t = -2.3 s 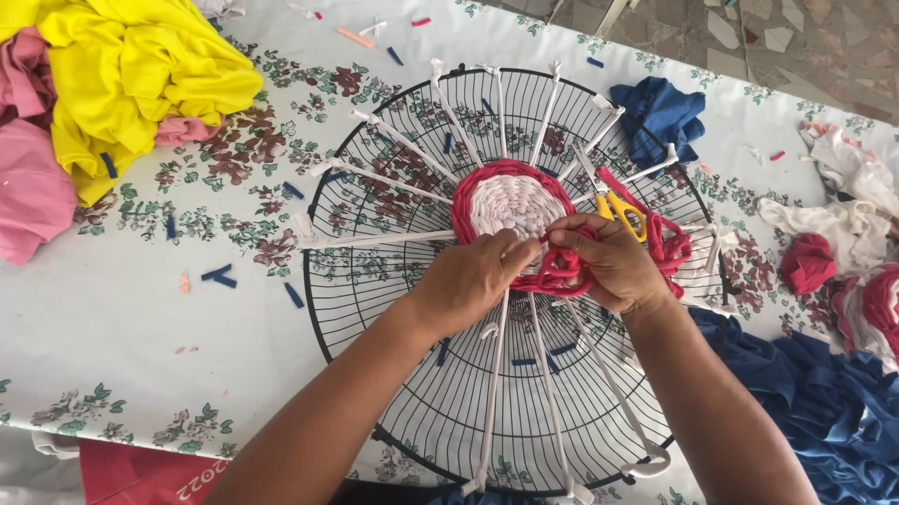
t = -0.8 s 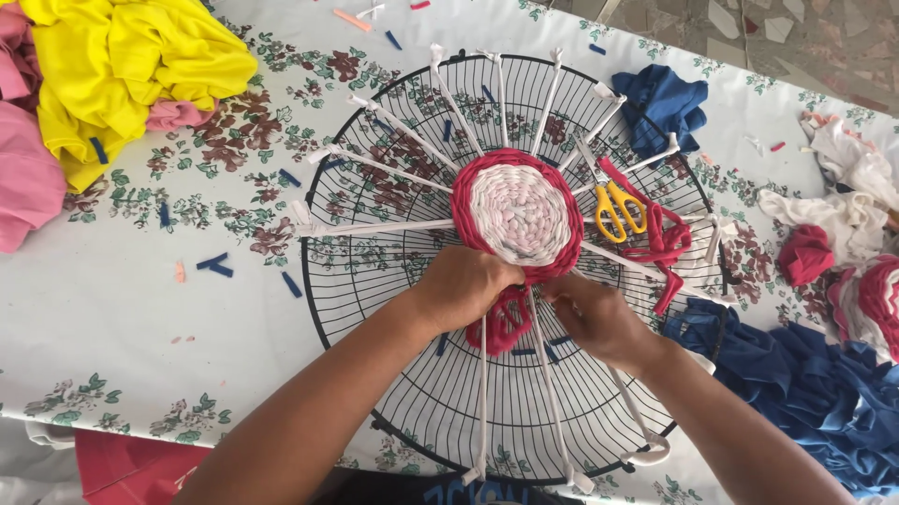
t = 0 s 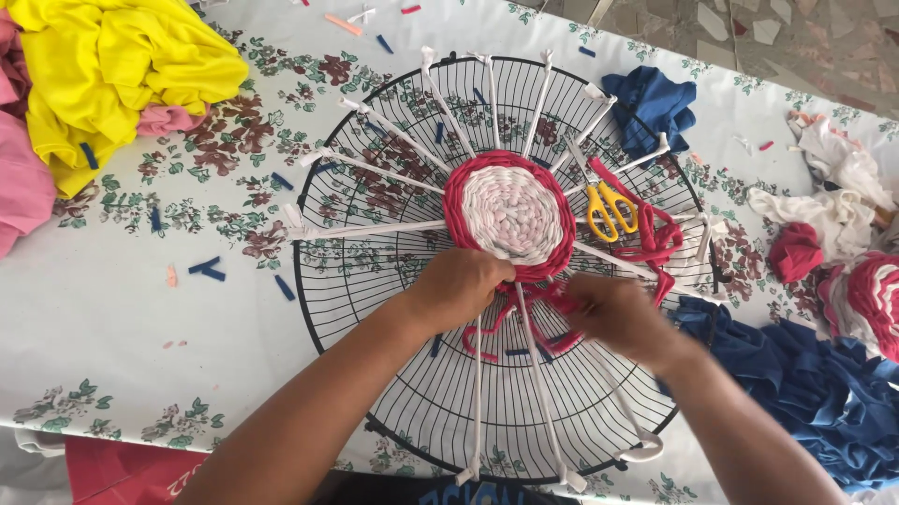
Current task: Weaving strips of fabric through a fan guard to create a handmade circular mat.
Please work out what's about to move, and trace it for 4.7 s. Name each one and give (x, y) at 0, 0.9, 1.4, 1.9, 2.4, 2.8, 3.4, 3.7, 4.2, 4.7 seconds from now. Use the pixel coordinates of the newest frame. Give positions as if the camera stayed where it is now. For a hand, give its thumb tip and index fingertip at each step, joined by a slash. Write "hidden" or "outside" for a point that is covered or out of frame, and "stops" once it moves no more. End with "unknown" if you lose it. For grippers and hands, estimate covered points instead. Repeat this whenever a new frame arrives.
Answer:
red fabric strip: (531, 311) (636, 233) (653, 232) (597, 249) (617, 241) (603, 281) (575, 296) (579, 297) (620, 241) (585, 135)
left hand: (491, 283)/(507, 281) (571, 254)/(562, 262) (616, 237)/(618, 186) (558, 251)/(555, 259) (543, 270)/(543, 265) (553, 272)/(557, 261) (554, 276)/(558, 278) (564, 276)/(570, 278) (558, 284)/(557, 282) (598, 123)/(604, 154)
right hand: (568, 317)/(566, 310) (696, 221)/(685, 207) (710, 218)/(708, 209) (593, 266)/(590, 232) (646, 241)/(644, 230) (645, 269)/(625, 241) (574, 293)/(583, 299) (587, 293)/(584, 290) (658, 215)/(651, 208) (615, 181)/(628, 122)

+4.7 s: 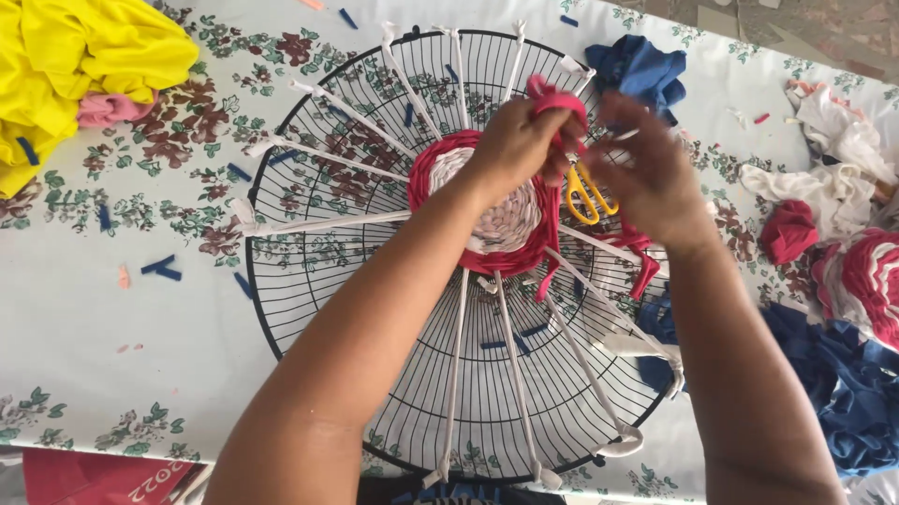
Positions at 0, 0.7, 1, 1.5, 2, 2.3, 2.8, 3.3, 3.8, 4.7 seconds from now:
red fabric strip: (558, 119) (580, 139) (539, 114) (534, 104) (579, 121) (569, 155) (599, 197) (565, 224) (585, 194) (583, 108)
yellow-handled scissors: (580, 185) (580, 185) (580, 185) (605, 154) (643, 170) stops
left hand: (570, 107)/(578, 139) (599, 100)/(601, 135) (563, 86)/(566, 106) (559, 72)/(564, 104) (586, 74)/(584, 89) (550, 176)/(561, 174) (564, 175)/(587, 160) (557, 194)/(563, 195) (563, 187)/(579, 180) (565, 112)/(590, 106)
right hand: (590, 167)/(601, 104) (550, 235)/(544, 235) (608, 186)/(600, 183) (602, 180)/(609, 154) (585, 187)/(579, 179) (600, 170)/(590, 144) (612, 193)/(610, 180) (559, 222)/(553, 231) (591, 215)/(581, 182) (584, 109)/(581, 95)

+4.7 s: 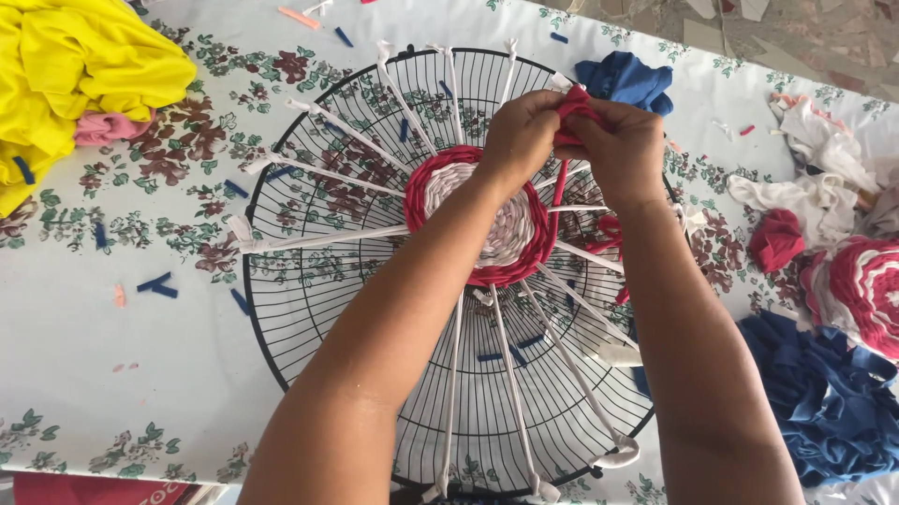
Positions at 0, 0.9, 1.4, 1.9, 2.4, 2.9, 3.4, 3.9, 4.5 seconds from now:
red fabric strip: (572, 115) (546, 149) (485, 84) (518, 75) (515, 105) (488, 156) (444, 121) (411, 142) (420, 131)
left hand: (554, 119)/(579, 113) (527, 141)/(540, 144) (471, 66)/(468, 49) (509, 49)/(515, 35) (462, 105)/(455, 62) (475, 134)/(489, 119) (444, 111)/(443, 98) (395, 99)/(409, 99) (399, 152)/(406, 143)
right hand: (573, 116)/(569, 102) (546, 160)/(532, 119) (549, 184)/(545, 180) (532, 130)/(544, 87) (540, 86)/(545, 70) (493, 125)/(491, 125) (497, 104)/(501, 68) (418, 135)/(396, 90) (439, 109)/(426, 96)

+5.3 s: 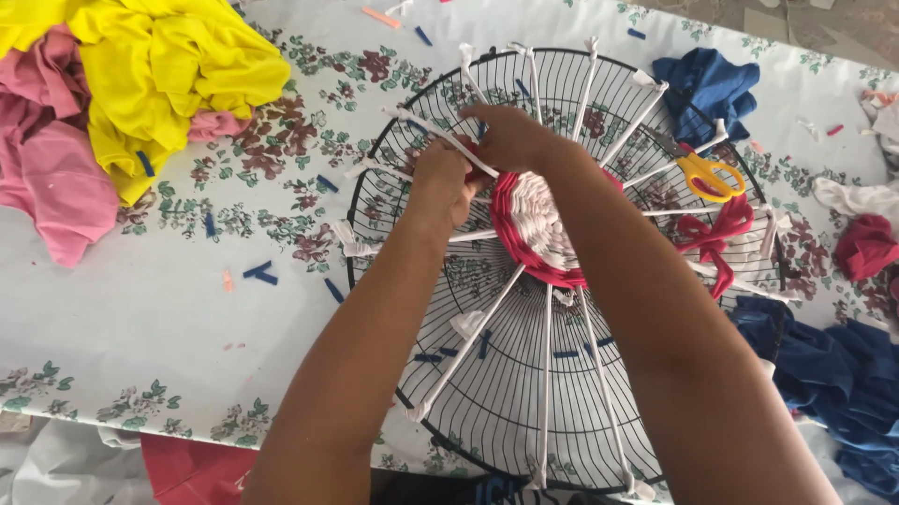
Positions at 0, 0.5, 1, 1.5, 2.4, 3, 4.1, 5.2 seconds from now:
red fabric strip: (469, 149) (469, 172) (475, 227) (474, 241) (461, 258) (462, 246) (474, 207) (561, 250)
left hand: (469, 162)/(472, 138) (469, 183)/(474, 179) (488, 194)/(466, 209) (479, 196)/(482, 196) (478, 226)/(475, 226) (472, 225)/(475, 222) (462, 218)/(458, 215) (474, 242)/(480, 255)
right hand: (481, 148)/(458, 111) (551, 107)/(536, 91) (541, 149)/(548, 147) (545, 144)/(541, 142) (467, 299)/(465, 291) (482, 275)/(481, 281) (459, 252)/(460, 252) (616, 257)/(582, 242)

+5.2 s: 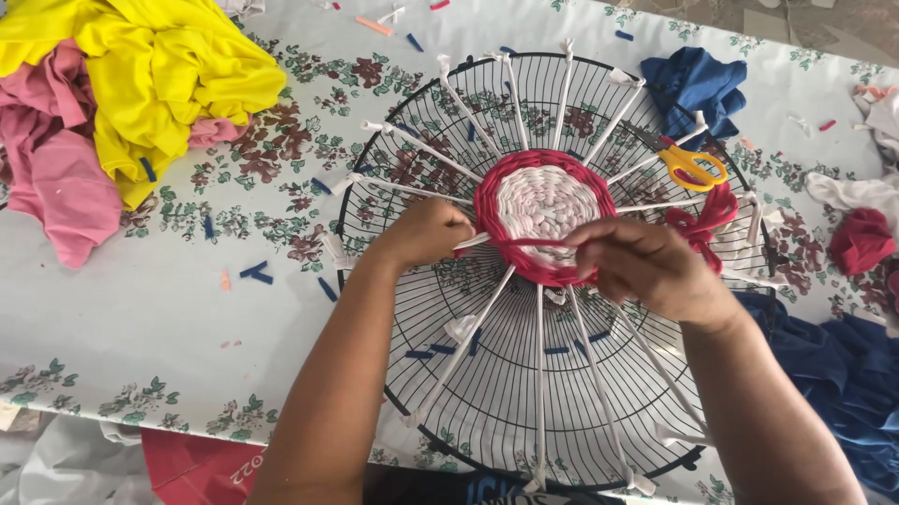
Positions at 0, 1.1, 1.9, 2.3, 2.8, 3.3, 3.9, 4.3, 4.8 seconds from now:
red fabric strip: (548, 244) (579, 242) (486, 265) (653, 183) (556, 217) (574, 244) (569, 249) (573, 263) (507, 260)
left hand: (465, 238)/(471, 251) (586, 217)/(597, 208) (472, 194)/(465, 203) (469, 208)/(469, 213) (475, 220)/(469, 205) (474, 221)/(473, 192) (468, 244)/(476, 235) (491, 265)/(470, 268) (462, 241)/(464, 220)
right hand: (602, 250)/(569, 236) (572, 206)/(540, 240) (531, 283)/(524, 280) (748, 166)/(737, 179) (549, 211)/(561, 205) (555, 264)/(549, 261) (571, 277)/(557, 265) (578, 258)/(567, 239) (537, 284)/(511, 264)

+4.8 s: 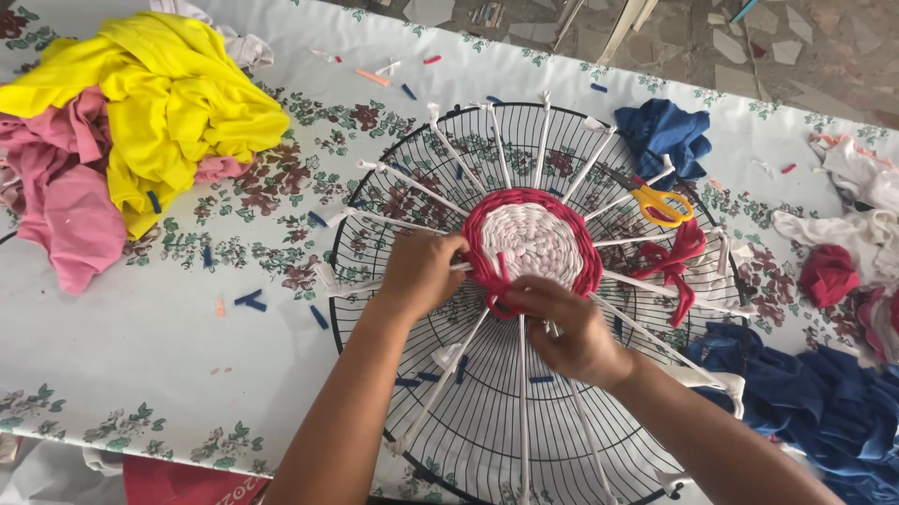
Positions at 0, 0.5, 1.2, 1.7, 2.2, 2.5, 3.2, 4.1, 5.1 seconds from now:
red fabric strip: (500, 292) (505, 308) (581, 311) (603, 304) (652, 337) (579, 363) (630, 292) (634, 269) (604, 285)
left hand: (458, 275)/(460, 255) (464, 273)/(467, 265) (460, 273)/(467, 266) (552, 324)/(551, 313) (556, 308)/(563, 318) (557, 307)/(560, 315) (567, 300)/(565, 314) (597, 279)/(584, 282) (586, 286)/(575, 289)
right hand: (528, 315)/(504, 295) (514, 331)/(513, 338) (577, 319)/(563, 304) (633, 307)/(617, 300) (702, 335)/(680, 304) (598, 367)/(598, 357) (655, 298)/(642, 277) (701, 285)/(687, 280) (605, 273)/(598, 258)

